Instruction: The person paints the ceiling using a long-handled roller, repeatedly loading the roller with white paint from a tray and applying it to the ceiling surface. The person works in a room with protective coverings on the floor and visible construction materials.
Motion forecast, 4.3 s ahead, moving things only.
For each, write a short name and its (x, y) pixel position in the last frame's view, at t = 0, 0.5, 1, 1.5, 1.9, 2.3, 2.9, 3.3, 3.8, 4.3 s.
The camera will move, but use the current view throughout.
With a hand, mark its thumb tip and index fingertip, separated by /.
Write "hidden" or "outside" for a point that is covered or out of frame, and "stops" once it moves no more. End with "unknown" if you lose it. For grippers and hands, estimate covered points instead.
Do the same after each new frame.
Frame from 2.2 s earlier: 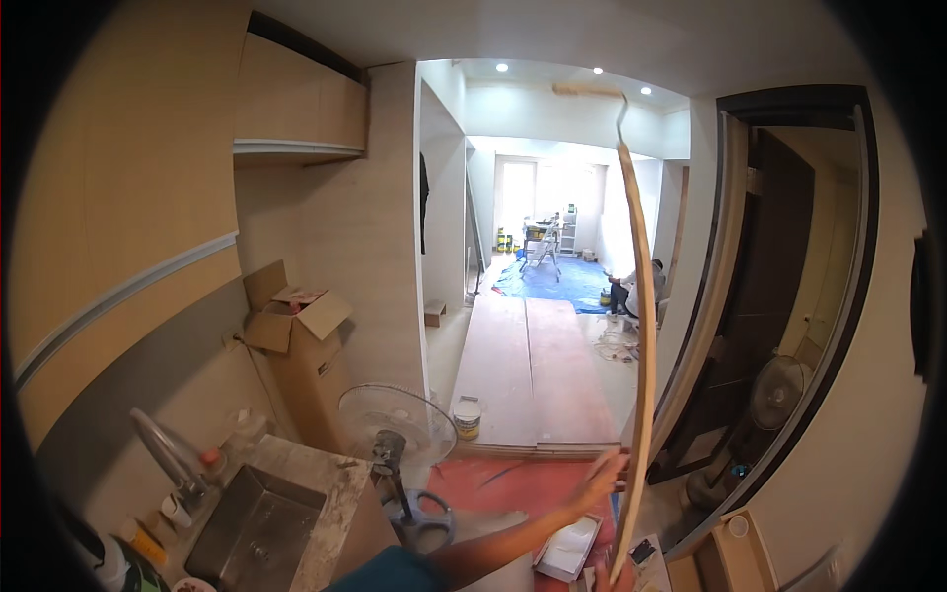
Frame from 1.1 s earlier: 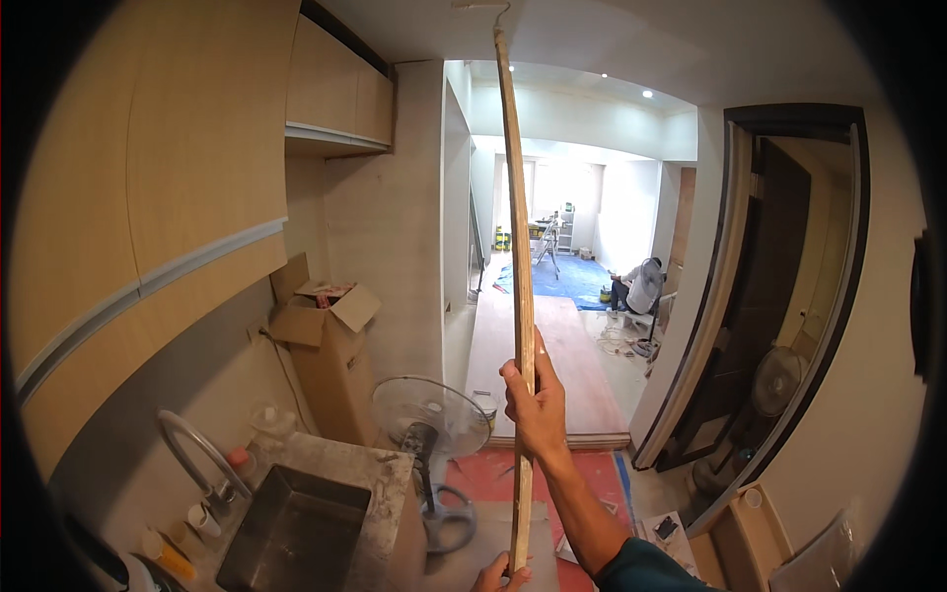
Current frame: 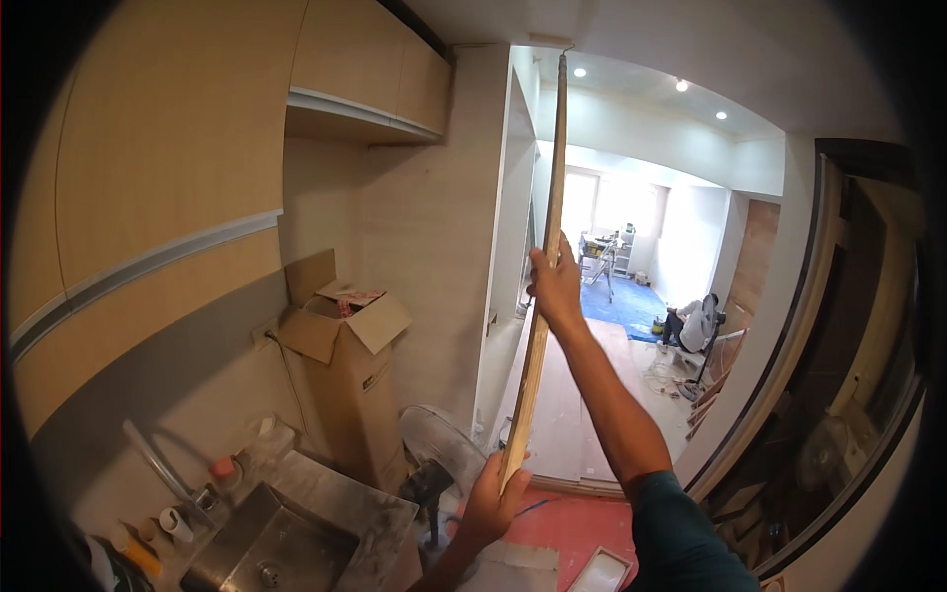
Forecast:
paint roller on a long wooden pole: (555, 207) (553, 205) (561, 248) (565, 292) (554, 250) (546, 204) (553, 210) (572, 257) (572, 321) (539, 277)
left hand: (525, 475)/(523, 460) (522, 483)/(519, 465) outside outside outside outside/(437, 591) outside outside outside outside
right hand: (532, 253)/(550, 231) (532, 252)/(553, 229) (512, 403)/(541, 355) (486, 502)/(541, 438) (517, 348)/(547, 307) (525, 247)/(541, 228) (530, 256)/(548, 236) (534, 381)/(556, 339) (498, 511)/(556, 443) (487, 443)/(537, 381)

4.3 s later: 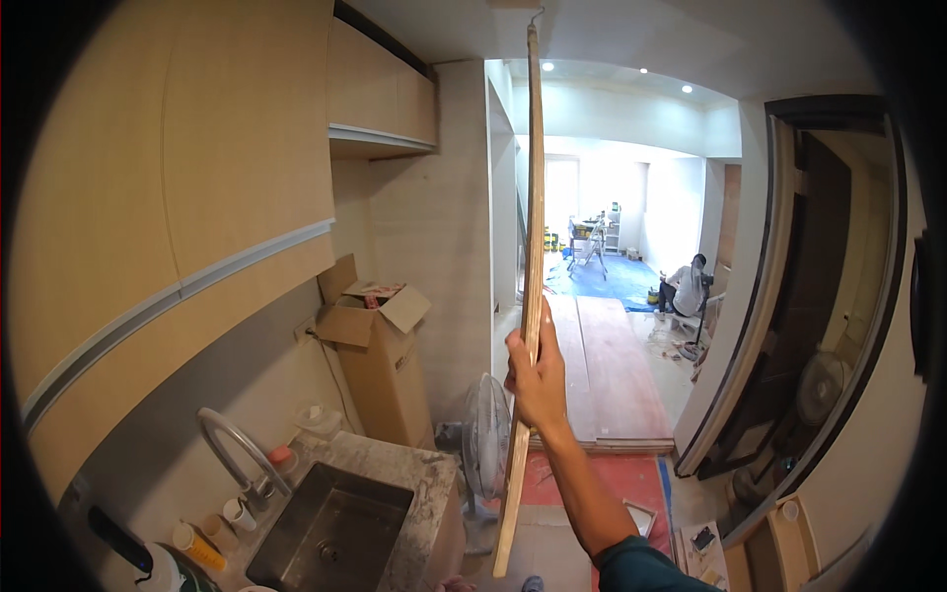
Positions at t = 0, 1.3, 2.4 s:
paint roller on a long wooden pole: (534, 237) (532, 203) (570, 255)
left hand: (465, 585)/(464, 577) (482, 542)/(485, 538) outside
right hand: (518, 338)/(543, 302) (518, 253)/(535, 228) (548, 408)/(579, 352)

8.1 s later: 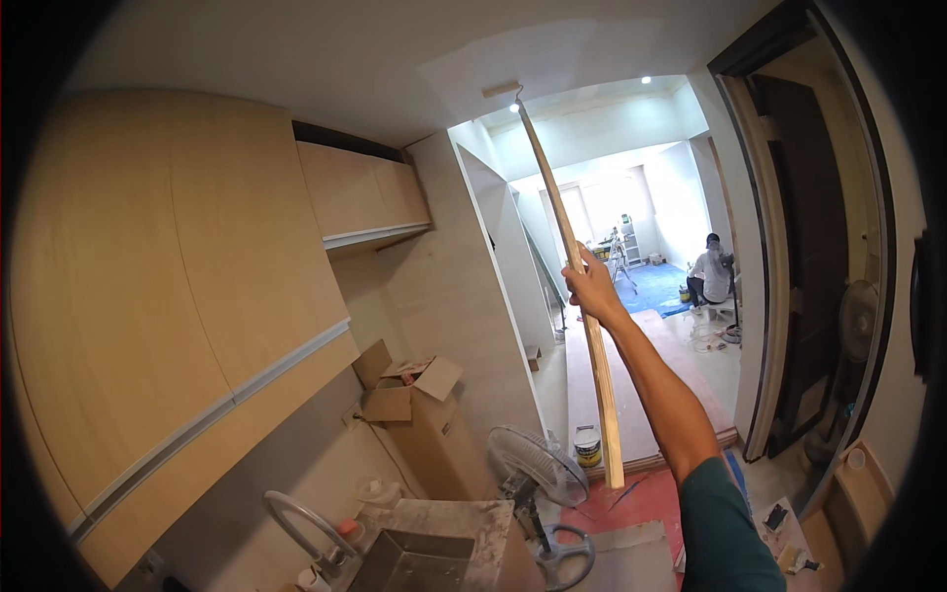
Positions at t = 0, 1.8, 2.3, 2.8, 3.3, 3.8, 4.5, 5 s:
paint roller on a long wooden pole: (562, 222) (629, 248) (678, 269) (719, 437) (719, 558) (710, 591) (701, 582) (704, 581)
right hand: (567, 275)/(576, 245) (650, 374)/(661, 321) (697, 467)/(707, 438) outside outside outside outside outside

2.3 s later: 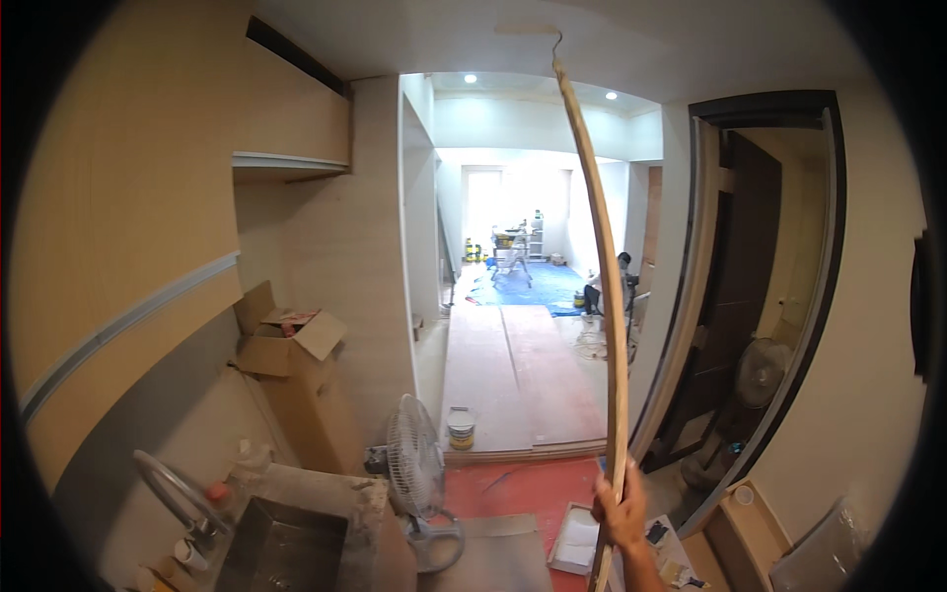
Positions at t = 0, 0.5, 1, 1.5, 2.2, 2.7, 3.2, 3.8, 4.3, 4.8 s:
paint roller on a long wooden pole: (611, 281) (609, 451) (602, 564) outside (585, 585) (586, 584) (588, 584) (592, 570) (592, 574) (591, 585)
left hand: outside (626, 546)/(626, 544) (607, 582)/(611, 590) outside (522, 568)/(517, 571) (526, 568)/(520, 571) (497, 562)/(491, 562) (496, 563)/(488, 562) (502, 566)/(495, 567) (505, 568)/(498, 569)
right hand: (599, 483)/(609, 455) outside outside outside outside outside outside outside outside outside

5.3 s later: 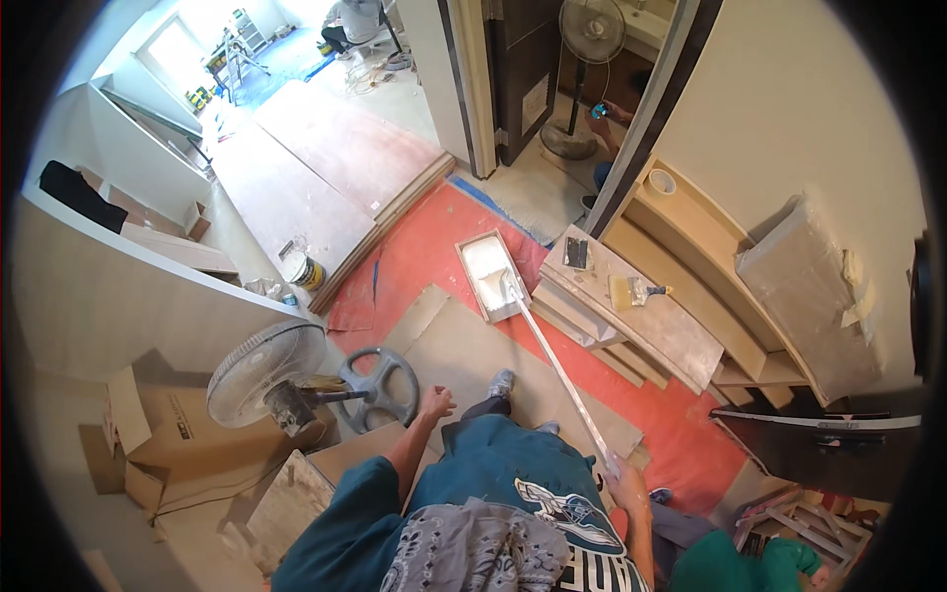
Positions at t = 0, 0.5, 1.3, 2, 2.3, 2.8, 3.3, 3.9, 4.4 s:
paint roller on a long wooden pole: (555, 363) (555, 361) (556, 361) (564, 367) (553, 341) (566, 308) (583, 290) (533, 289) (585, 374)
left hand: (450, 391)/(445, 388) (456, 385)/(453, 381) (457, 392)/(454, 391) (467, 379)/(463, 376) (466, 367)/(463, 365) (584, 324)/(594, 343) (553, 283)/(561, 294) (539, 287)/(543, 299) (579, 388)/(579, 396)
right hand: (608, 473)/(613, 450) (604, 467)/(608, 444) (603, 462)/(602, 440) (615, 472)/(612, 450) (605, 438)/(602, 420) (675, 399)/(674, 377) (644, 333)/(647, 296) (641, 311)/(645, 286) (636, 481)/(652, 468)

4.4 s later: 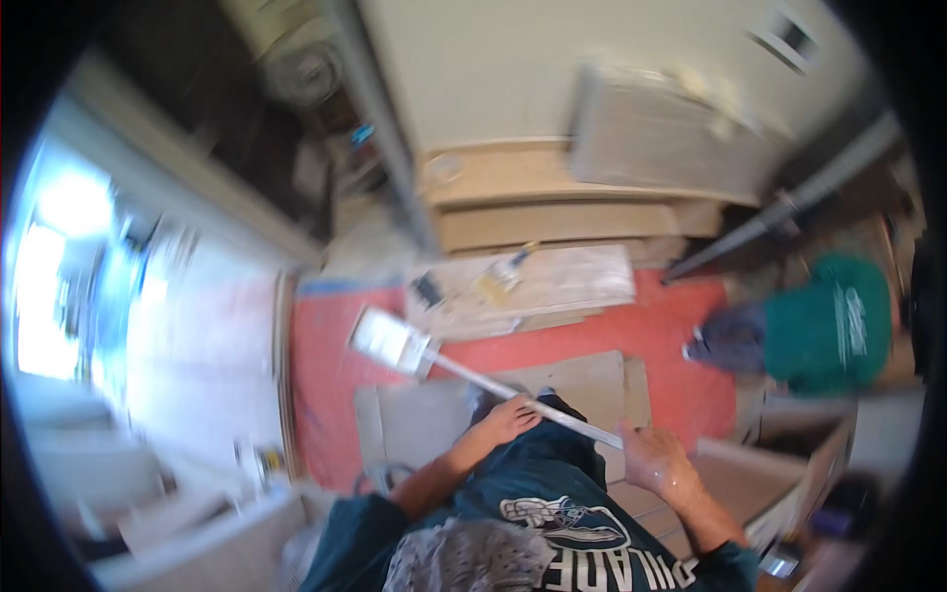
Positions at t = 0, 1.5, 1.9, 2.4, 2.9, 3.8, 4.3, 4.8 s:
paint roller on a long wooden pole: (511, 395) (459, 383) (474, 395) (471, 389) (462, 386) (490, 401) (463, 386) (472, 392)
left hand: (522, 396)/(529, 400) (435, 478)/(435, 479) (443, 487)/(446, 488) (458, 492)/(460, 492) (502, 554)/(496, 550) (500, 556)/(498, 558) (495, 554)/(497, 553) (493, 548)/(495, 550)
right hand: (621, 462)/(628, 438) (554, 417)/(550, 399) (598, 441)/(593, 422) (584, 427)/(579, 410) (563, 422)/(555, 403) (612, 440)/(602, 421) (560, 416)/(553, 398) (582, 434)/(576, 416)

